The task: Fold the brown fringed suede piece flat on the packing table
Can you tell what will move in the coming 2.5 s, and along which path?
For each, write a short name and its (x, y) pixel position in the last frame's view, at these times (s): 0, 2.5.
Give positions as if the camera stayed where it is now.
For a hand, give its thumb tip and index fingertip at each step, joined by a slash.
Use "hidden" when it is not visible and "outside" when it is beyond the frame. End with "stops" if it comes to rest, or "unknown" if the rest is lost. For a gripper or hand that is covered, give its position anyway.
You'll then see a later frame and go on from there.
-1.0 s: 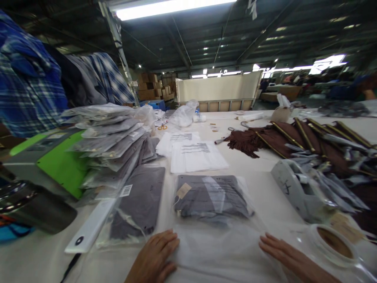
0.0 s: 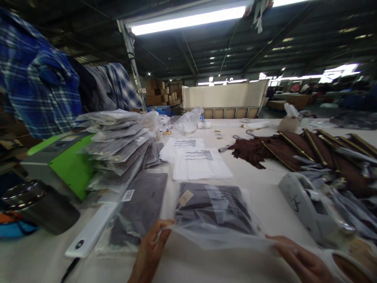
left hand: (168, 226)/(170, 230) (224, 245)/(227, 225)
right hand: (274, 238)/(269, 245) (359, 246)/(370, 262)

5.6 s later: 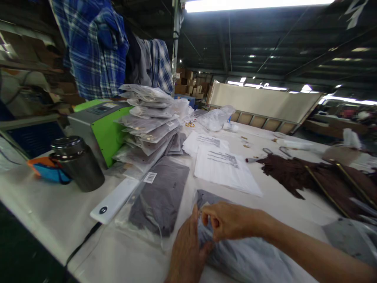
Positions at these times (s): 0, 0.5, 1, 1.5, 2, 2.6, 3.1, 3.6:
dark pouch in clear plastic bag: (242, 248) (238, 243) (244, 232) (244, 235) (240, 236) (239, 240) (238, 232) (243, 240)
left hand: (201, 244)/(195, 209) (200, 249)/(192, 208) (200, 235)/(196, 215) (201, 231)/(210, 220) (202, 233)/(210, 225) (202, 235)/(209, 226) (204, 235)/(208, 226) (197, 232)/(204, 223)
right hand: (219, 243)/(207, 232) (208, 220)/(203, 208) (229, 217)/(216, 208) (218, 217)/(212, 215) (216, 220)/(211, 216) (223, 214)/(208, 209) (232, 183)/(222, 175) (230, 186)/(226, 174)

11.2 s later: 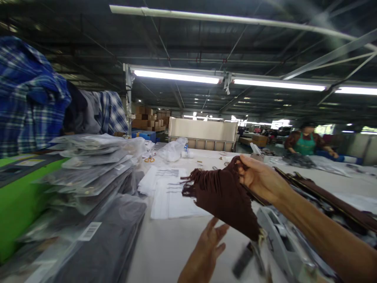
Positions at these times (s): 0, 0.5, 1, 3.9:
brown fringed suede piece: (227, 198) (181, 276) outside outside
left hand: (209, 227)/(218, 216) outside unknown
right hand: (239, 157)/(239, 162) (210, 243)/(203, 248) outside outside

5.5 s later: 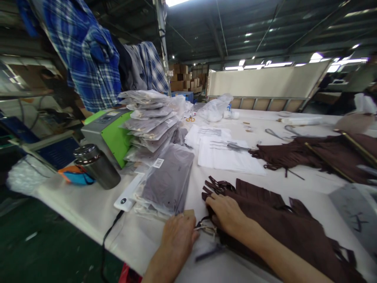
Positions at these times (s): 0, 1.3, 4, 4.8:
brown fringed suede piece: (271, 232) (267, 225) (264, 213) (248, 223)
left hand: (193, 230)/(195, 228) (214, 201)/(218, 199) unknown
right hand: (215, 214)/(207, 207) (223, 195)/(216, 194) (280, 229)/(276, 213) (267, 227)/(262, 210)

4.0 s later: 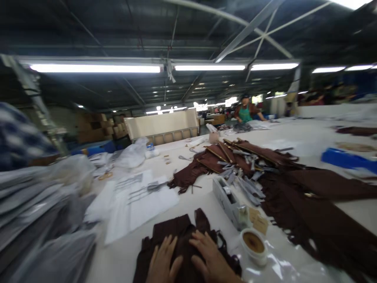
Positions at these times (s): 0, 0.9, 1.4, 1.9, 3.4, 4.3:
brown fringed suede piece: (180, 253) outside outside outside (165, 256) (171, 282)
right hand: (192, 260)/(188, 243) (184, 269)/(179, 251) (184, 270)/(179, 252) (184, 271)/(179, 252) (181, 267)/(177, 247) (181, 258)/(177, 250)

